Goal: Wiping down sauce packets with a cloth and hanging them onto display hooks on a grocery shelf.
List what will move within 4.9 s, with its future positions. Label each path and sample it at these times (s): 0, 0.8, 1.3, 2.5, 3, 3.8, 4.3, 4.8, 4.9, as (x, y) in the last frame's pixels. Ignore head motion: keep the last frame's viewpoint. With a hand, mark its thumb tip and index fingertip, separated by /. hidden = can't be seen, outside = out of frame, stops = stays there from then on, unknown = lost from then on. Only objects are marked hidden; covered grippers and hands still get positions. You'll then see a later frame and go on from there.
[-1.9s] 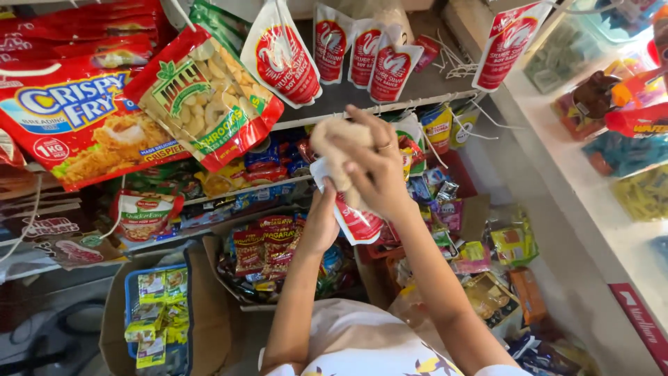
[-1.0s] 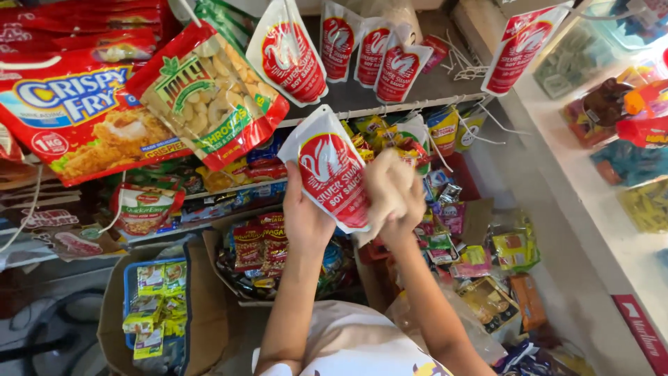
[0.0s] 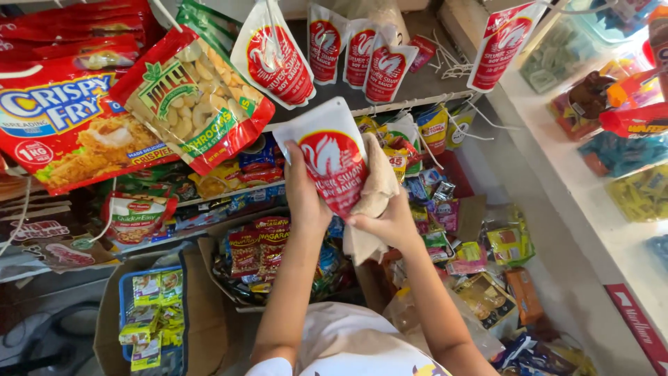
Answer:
beige cloth: (374, 198) (412, 179) (359, 146) (365, 158) (365, 176) (375, 181) (368, 176) (374, 164) (371, 173)
red and white soy sauce pouch: (329, 162) (322, 158) (339, 183) (327, 161) (319, 154) (331, 170) (328, 159) (342, 174) (338, 169)
left hand: (287, 144)/(313, 130) (290, 144)/(340, 130) (323, 175)/(352, 159) (309, 150)/(342, 135) (288, 138)/(323, 124) (303, 155)/(341, 137) (303, 158)/(337, 144) (308, 164)/(343, 149) (303, 160)/(337, 145)
right hand: (347, 216)/(371, 147) (388, 196)/(403, 156) (357, 159)/(357, 122) (365, 174)/(382, 133) (371, 183)/(365, 166) (371, 187)/(369, 157) (365, 199)/(388, 137) (378, 163)/(384, 134) (372, 172)/(376, 136)

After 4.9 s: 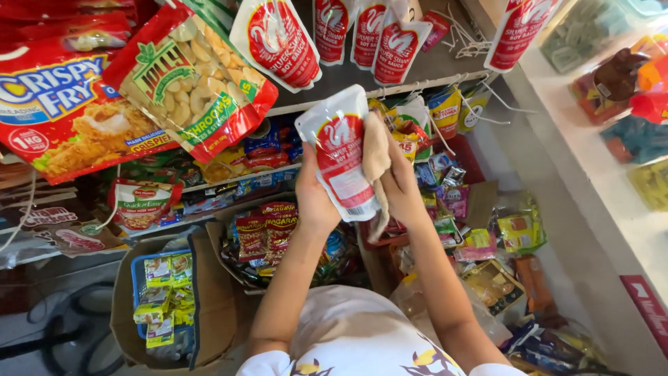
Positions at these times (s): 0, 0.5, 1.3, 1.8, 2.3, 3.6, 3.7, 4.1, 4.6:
beige cloth: (376, 159) (404, 157) (394, 187) (379, 143) (406, 93) (419, 279) stops
red and white soy sauce pouch: (341, 155) (339, 144) (364, 172) (335, 124) (339, 169) (324, 141) (324, 140) (338, 143) (345, 130)
left hand: (304, 146)/(341, 129) (306, 146)/(339, 124) (347, 139)/(363, 146) (333, 139)/(338, 109) (303, 146)/(328, 140) (279, 116)/(259, 74) (298, 104)/(276, 69) (299, 74)/(298, 48) (299, 66)/(295, 61)
right hand: (377, 158)/(382, 119) (411, 172)/(418, 118) (376, 151)/(378, 140) (337, 187)/(326, 148) (406, 95)/(427, 91) (314, 74)/(311, 74) (314, 74)/(312, 72) (314, 72)/(308, 70) (324, 56)/(327, 60)

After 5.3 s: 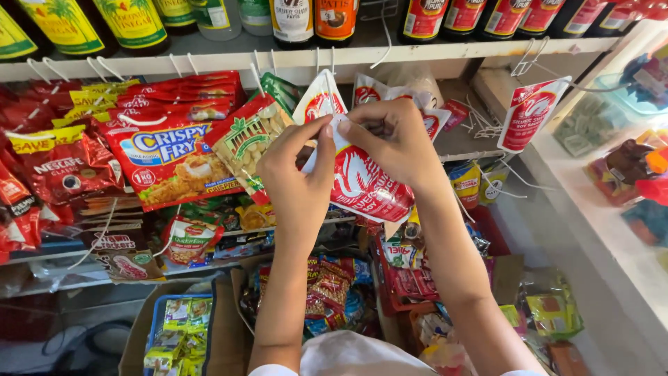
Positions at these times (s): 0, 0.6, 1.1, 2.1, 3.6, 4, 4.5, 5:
beige cloth: (394, 227) (394, 227) (394, 227) (394, 227) (394, 227) (394, 227) (382, 174) (333, 178)
red and white soy sauce pouch: (360, 175) (356, 177) (354, 164) (320, 121) (322, 127) stops
red and white soy sauce pouch: (366, 92) (366, 92) (366, 92) (366, 92) (388, 106) (408, 179) (350, 206) (349, 204)
left hand: (328, 131)/(328, 117) (329, 129)/(325, 127) (328, 128)/(318, 110) (357, 147)/(333, 110) (389, 133)/(374, 105) (399, 161)/(405, 167) (328, 184)/(352, 178) (337, 211)/(351, 195)
right hand: (343, 126)/(342, 131) (337, 133)/(345, 142) (347, 122)/(348, 123) (344, 111)/(344, 104) (399, 112)/(401, 108) (430, 156)/(435, 157) (380, 202)/(382, 197) (346, 211)/(349, 179)

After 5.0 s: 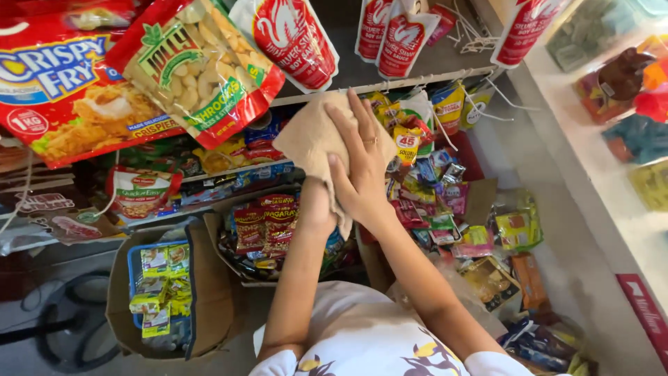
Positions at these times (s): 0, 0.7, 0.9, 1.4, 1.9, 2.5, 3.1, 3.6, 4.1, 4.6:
beige cloth: (324, 141) (388, 177) (421, 143) (367, 179) (380, 160) (345, 165) (368, 134) (408, 117) (384, 120) (375, 157)
red and white soy sauce pouch: (338, 151) (337, 153) (345, 159) (342, 150) (344, 133) (338, 118) (355, 145) (373, 171) (350, 158) (337, 150)
left hand: (320, 150)/(335, 128) (283, 136)/(308, 96) (285, 136)/(308, 101) (329, 139)/(315, 129) (345, 144)/(344, 126) (346, 162)/(348, 145) (367, 184)/(371, 152) (373, 177)/(369, 146) (355, 163)/(363, 150) (329, 157)/(338, 147)
right hand: (334, 154)/(334, 113) (382, 173)/(399, 148) (435, 142)/(437, 125) (365, 172)/(369, 142) (385, 172)/(385, 146) (355, 181)/(360, 126) (353, 139)/(377, 98) (408, 95)/(408, 85) (372, 127)/(370, 118) (367, 159)/(364, 151)

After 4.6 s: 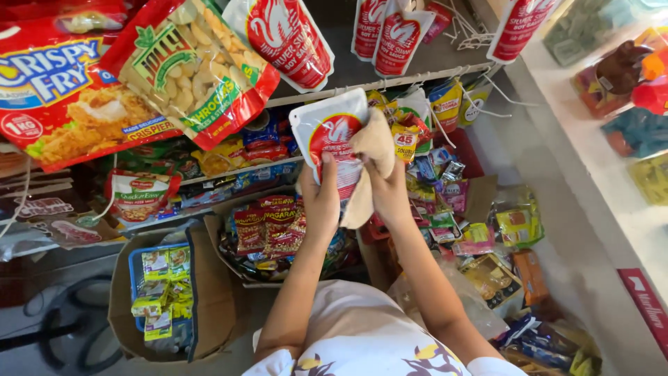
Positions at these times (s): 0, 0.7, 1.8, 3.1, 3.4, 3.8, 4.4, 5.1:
beige cloth: (373, 157) (444, 153) (359, 176) (424, 120) (444, 116) (418, 128) (360, 132) (387, 108)
red and white soy sauce pouch: (335, 149) (331, 146) (331, 138) (376, 172) (375, 165) (360, 161) (348, 204) (340, 157)
left hand: (327, 156)/(336, 146) (311, 152)/(329, 139) (338, 160)/(344, 148) (380, 173)/(389, 163) (364, 166)/(374, 157) (349, 154)/(324, 135) (337, 156)/(337, 135) (315, 140)/(334, 136)
right hand: (365, 159)/(362, 151) (451, 147)/(445, 129) (350, 190)/(374, 149) (406, 135)/(405, 105) (435, 122)/(445, 103) (408, 161)/(366, 151) (349, 178)/(345, 148) (357, 143)/(352, 133)

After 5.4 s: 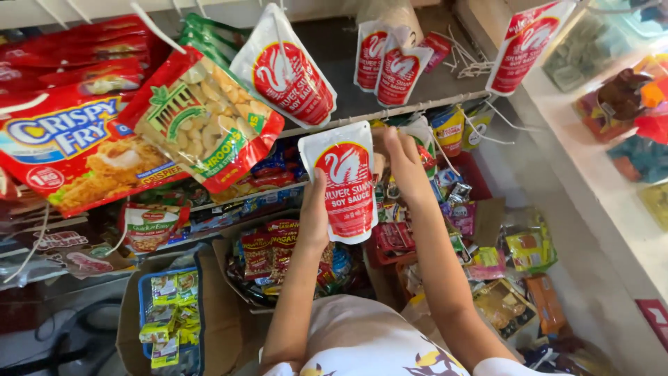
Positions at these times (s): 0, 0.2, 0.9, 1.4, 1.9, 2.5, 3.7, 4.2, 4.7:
red and white soy sauce pouch: (344, 182) (341, 180) (323, 137) (326, 138) (308, 100) (286, 72) (281, 87) (287, 95) (287, 95)
red and white soy sauce pouch: (400, 75) (400, 75) (400, 75) (400, 75) (400, 75) (400, 75) (400, 75) (416, 75) (421, 89)
left hand: (315, 170)/(339, 165) (310, 177)/(331, 162) (281, 110)/(282, 115) (273, 121)/(278, 74) (362, 167)/(324, 121) (346, 116)/(295, 75) (368, 127)/(320, 88) (410, 103)/(404, 77) (415, 104)/(386, 84)
right hand: (392, 130)/(371, 134) (359, 134)/(358, 146) (298, 91)/(306, 94) (297, 89)/(300, 97) (302, 65)/(309, 76) (304, 53)/(314, 42) (329, 118)/(329, 84) (437, 81)/(452, 61) (439, 77)/(443, 83)

